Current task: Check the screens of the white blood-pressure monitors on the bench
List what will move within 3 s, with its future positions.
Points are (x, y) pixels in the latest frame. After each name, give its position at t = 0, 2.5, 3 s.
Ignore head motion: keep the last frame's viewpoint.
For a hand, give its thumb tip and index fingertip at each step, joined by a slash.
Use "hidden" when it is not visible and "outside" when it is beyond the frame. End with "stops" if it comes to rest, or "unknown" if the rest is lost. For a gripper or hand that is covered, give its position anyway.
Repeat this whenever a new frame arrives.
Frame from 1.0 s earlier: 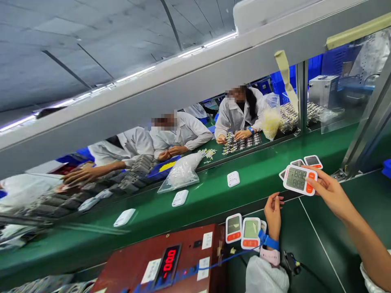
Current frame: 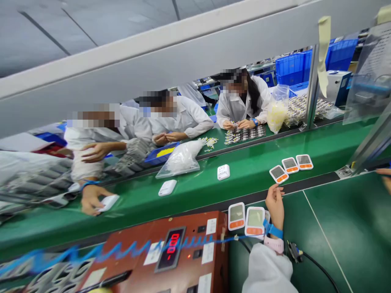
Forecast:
white blood-pressure monitor with orange buttons: (304, 162) (281, 166) (307, 171)
left hand: (278, 187)/(279, 185) (270, 184)/(268, 181) (279, 186)/(278, 185)

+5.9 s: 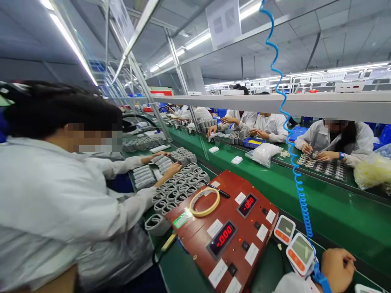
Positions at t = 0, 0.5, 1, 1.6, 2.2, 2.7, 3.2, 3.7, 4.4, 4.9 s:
white blood-pressure monitor with orange buttons: outside outside outside outside outside outside outside outside (367, 221) hidden
left hand: (352, 264)/(360, 263) (349, 259)/(358, 260) (349, 257)/(355, 258) (348, 257)/(353, 258) (351, 258)/(356, 261) (350, 258)/(356, 259) (351, 257)/(358, 259) (352, 257)/(359, 258) (350, 257)/(359, 259) (349, 257)/(356, 258)

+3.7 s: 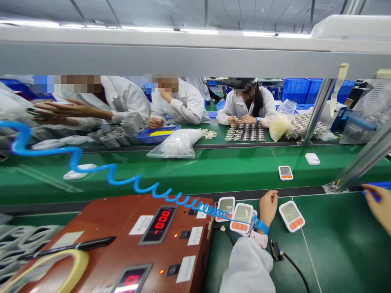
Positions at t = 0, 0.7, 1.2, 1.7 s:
white blood-pressure monitor with orange buttons: (285, 173) (271, 173) (305, 180) (318, 180)
right hand: (363, 191)/(361, 186) (273, 175)/(273, 167) (311, 180)/(307, 169) (323, 180)/(314, 168)

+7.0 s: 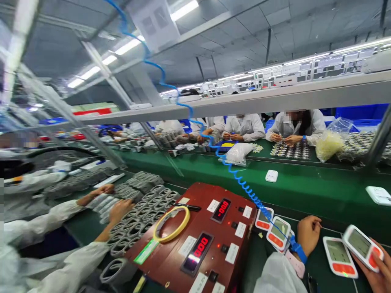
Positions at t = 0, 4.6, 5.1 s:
white blood-pressure monitor with orange buttons: (340, 257) (333, 221) (330, 226)

